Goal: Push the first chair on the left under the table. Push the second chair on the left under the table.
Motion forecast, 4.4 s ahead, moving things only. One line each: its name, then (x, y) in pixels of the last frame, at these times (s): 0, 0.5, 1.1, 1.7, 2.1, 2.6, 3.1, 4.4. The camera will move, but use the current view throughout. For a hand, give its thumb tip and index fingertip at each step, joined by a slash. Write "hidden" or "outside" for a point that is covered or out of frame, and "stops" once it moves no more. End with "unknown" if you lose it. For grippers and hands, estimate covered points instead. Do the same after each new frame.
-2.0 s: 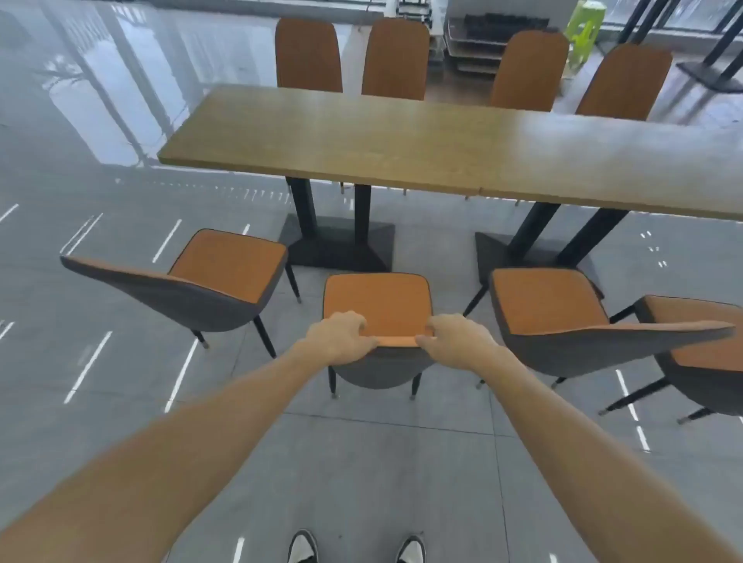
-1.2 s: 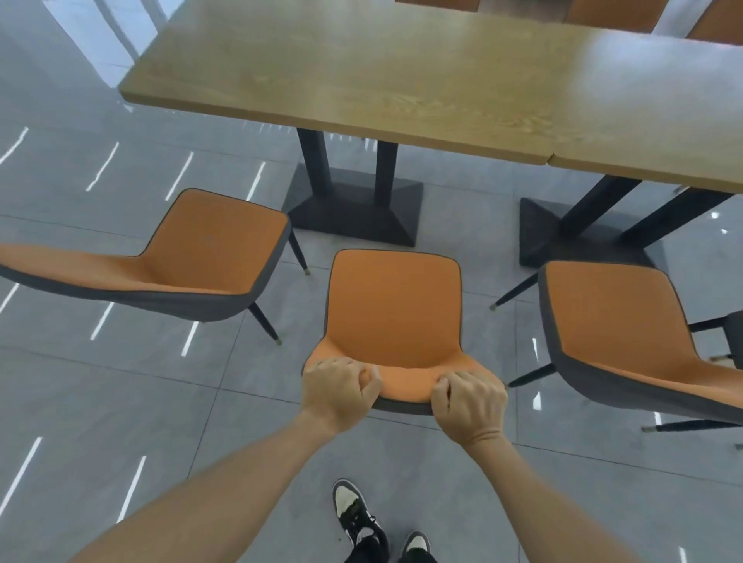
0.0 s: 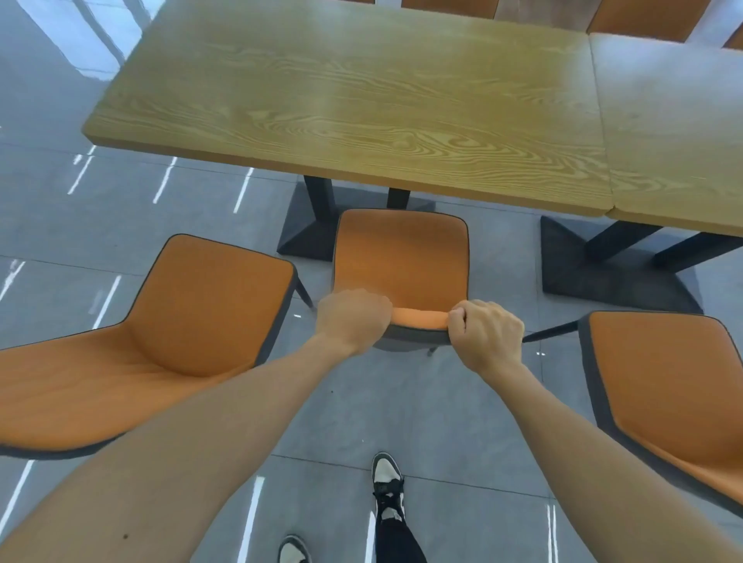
orange chair with grey back: (192, 331) (192, 331) (187, 324) (215, 295) (234, 259) (236, 248) (226, 253) hidden
left hand: (381, 296)/(366, 326) (205, 345)/(218, 329) outside (65, 334)/(64, 361) (121, 281)/(116, 309) (125, 261)/(109, 290) (177, 318)/(158, 316) outside
right hand: (464, 311)/(463, 336) (283, 379)/(313, 351) (31, 417)/(45, 445) (121, 347)/(119, 380) (180, 299)/(181, 322) (183, 279)/(192, 298) (233, 370)/(262, 332) outside

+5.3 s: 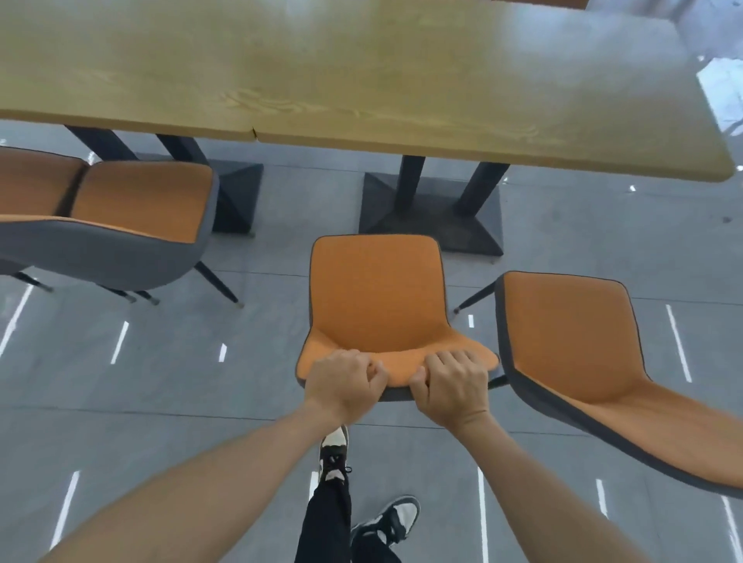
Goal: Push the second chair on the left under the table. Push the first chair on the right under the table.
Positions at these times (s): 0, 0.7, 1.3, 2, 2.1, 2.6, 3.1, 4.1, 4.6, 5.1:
orange chair with grey back: (381, 313) (388, 258) (385, 248) (363, 244) stops
orange chair with grey back: (586, 354) (586, 354) (586, 354) (586, 354) (586, 354) (564, 353) (540, 293) (549, 259) (600, 250) (600, 250)
left hand: (377, 360)/(362, 381) (383, 251)/(368, 274) (381, 253)/(365, 275) outside/(706, 372) outside (719, 448)/(696, 468) (653, 339)/(636, 362) (619, 280)/(619, 295) outside outside
right hand: (427, 365)/(438, 381) (427, 258)/(435, 276) (421, 257)/(425, 271) outside outside outside (705, 349)/(695, 366) (687, 288)/(692, 308) outside outside

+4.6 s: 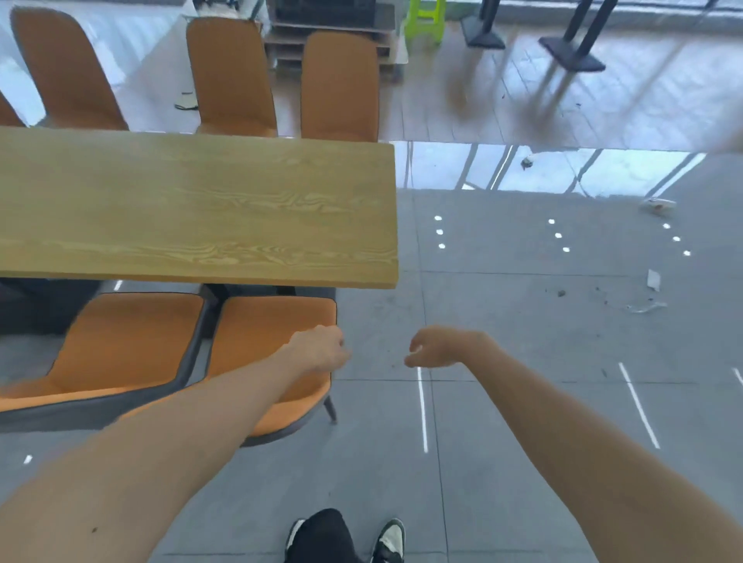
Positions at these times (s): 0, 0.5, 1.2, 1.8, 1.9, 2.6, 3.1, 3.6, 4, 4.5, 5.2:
orange chair with grey back: (340, 91) (340, 91) (340, 91) (340, 91) (340, 91) (340, 91) (340, 91) (339, 101) (330, 127) (322, 150) (321, 166)
left hand: (346, 352)/(335, 358) (446, 187)/(426, 188) (457, 81)/(440, 92) (398, 29)/(394, 37) (385, 19)/(381, 29) (326, 8)/(318, 21) (334, 29)/(335, 42) (347, 40)/(358, 46) (333, 56)/(345, 58) (322, 68)/(336, 70) (327, 69)/(335, 72)
right hand: (408, 360)/(419, 355) (484, 191)/(484, 183) (482, 84)/(478, 84) (415, 21)/(408, 26) (403, 11)/(395, 16) outside (322, 17)/(311, 25) (323, 37)/(323, 30) (308, 53)/(308, 49) (296, 64)/(297, 58) (297, 63)/(298, 70)

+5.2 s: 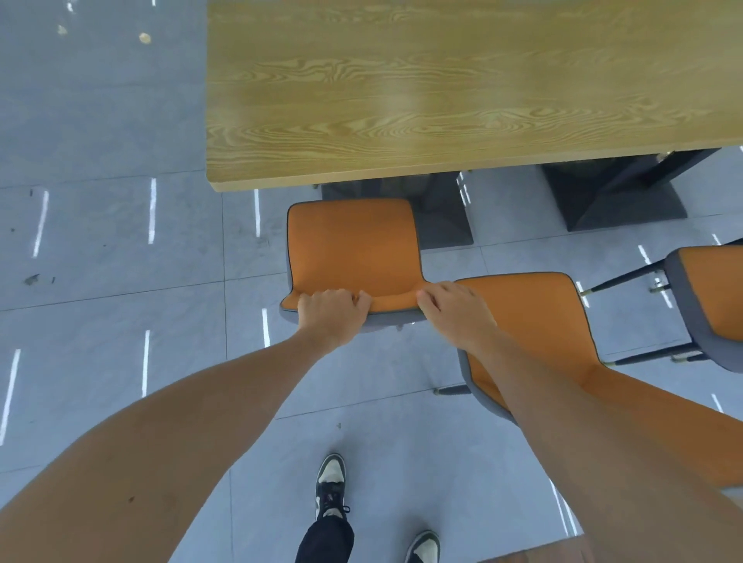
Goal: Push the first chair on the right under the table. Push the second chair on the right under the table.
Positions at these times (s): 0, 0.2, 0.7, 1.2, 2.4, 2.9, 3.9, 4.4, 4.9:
orange chair with grey back: (546, 342) (546, 342) (546, 342) (549, 360) (492, 264) (484, 244) (459, 244) stops
left hand: (355, 293)/(343, 322) (388, 308)/(379, 315) (656, 417)/(616, 378) (659, 440)/(655, 479) (571, 275)/(562, 298) (558, 251)/(551, 273) outside/(721, 296) outside outside
right hand: (429, 297)/(428, 306) (456, 326)/(454, 299) (706, 404)/(697, 365) (716, 456)/(742, 475) (630, 278)/(650, 294) (619, 254)/(636, 269) outside outside outside

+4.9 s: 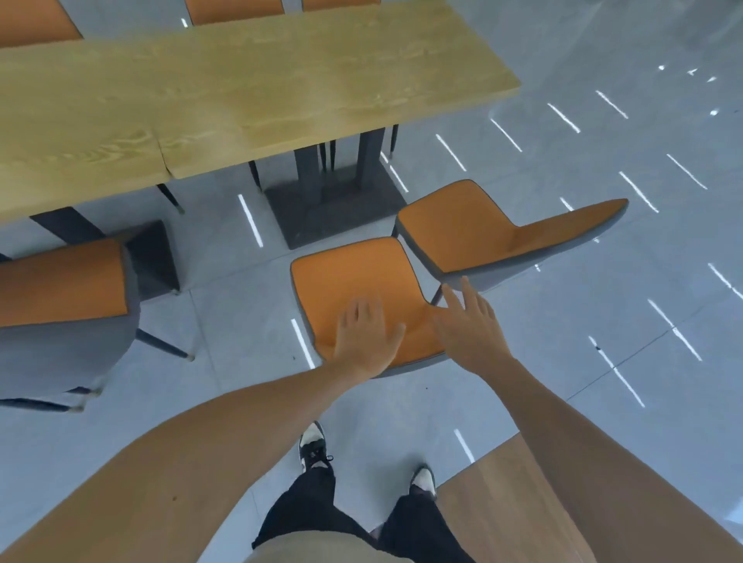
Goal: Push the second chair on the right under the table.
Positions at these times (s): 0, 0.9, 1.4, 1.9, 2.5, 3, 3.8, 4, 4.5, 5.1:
orange chair with grey back: (362, 304) (364, 294) (341, 244) (334, 223) stops
orange chair with grey back: (478, 236) (478, 236) (478, 236) (478, 236) (478, 236) (478, 236) (475, 238) (469, 227) (452, 200) (447, 176)
left hand: (402, 321)/(375, 295) (400, 305)/(386, 332) (361, 227)/(351, 253) (354, 195)/(341, 223) (388, 193)/(370, 217) (570, 194)/(538, 188) (565, 219)/(559, 241) (553, 206)/(545, 226) (513, 175)/(505, 196) (497, 152)/(484, 175)
right hand: (447, 306)/(447, 309) (440, 297)/(454, 307) (404, 218)/(418, 226) (391, 187)/(400, 195) (431, 190)/(420, 185) (590, 186)/(579, 168) (594, 207)/(608, 215) (580, 197)/(593, 204) (544, 166)/(556, 174) (527, 143)/(537, 150)

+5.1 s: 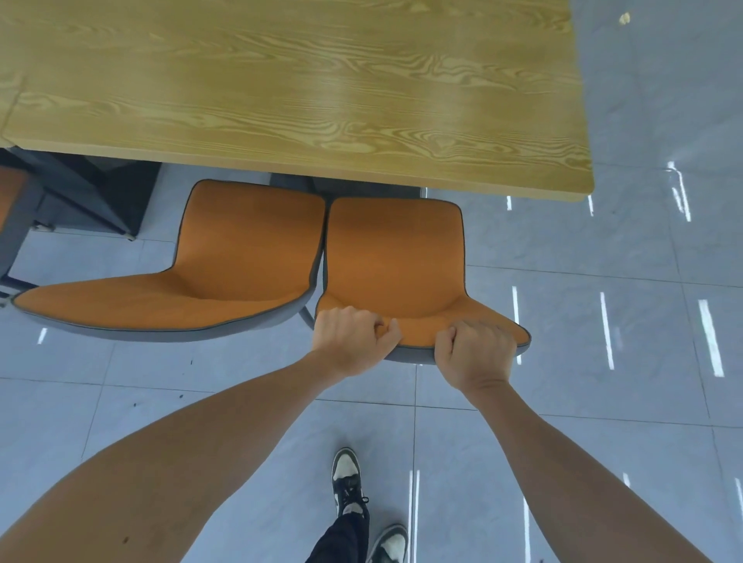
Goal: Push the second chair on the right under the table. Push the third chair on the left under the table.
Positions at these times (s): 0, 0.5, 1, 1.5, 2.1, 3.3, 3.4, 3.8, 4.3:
orange chair with grey back: (397, 275) (399, 273) (397, 273) (392, 279) (391, 279) (391, 275) (389, 276) (412, 232) (412, 232)
left hand: (387, 319)/(357, 340) (362, 315)/(350, 323) (192, 340)/(198, 307) (188, 333)/(211, 319) (196, 335)/(221, 318) (208, 343)/(223, 313) (209, 349)/(221, 309) outside outside
right hand: (458, 327)/(463, 351) (428, 330)/(451, 350) (394, 358)/(395, 339) (384, 368)/(378, 357) (378, 367)/(366, 354) (359, 367)/(360, 350) (319, 367)/(348, 355) (53, 297)/(93, 262) outside

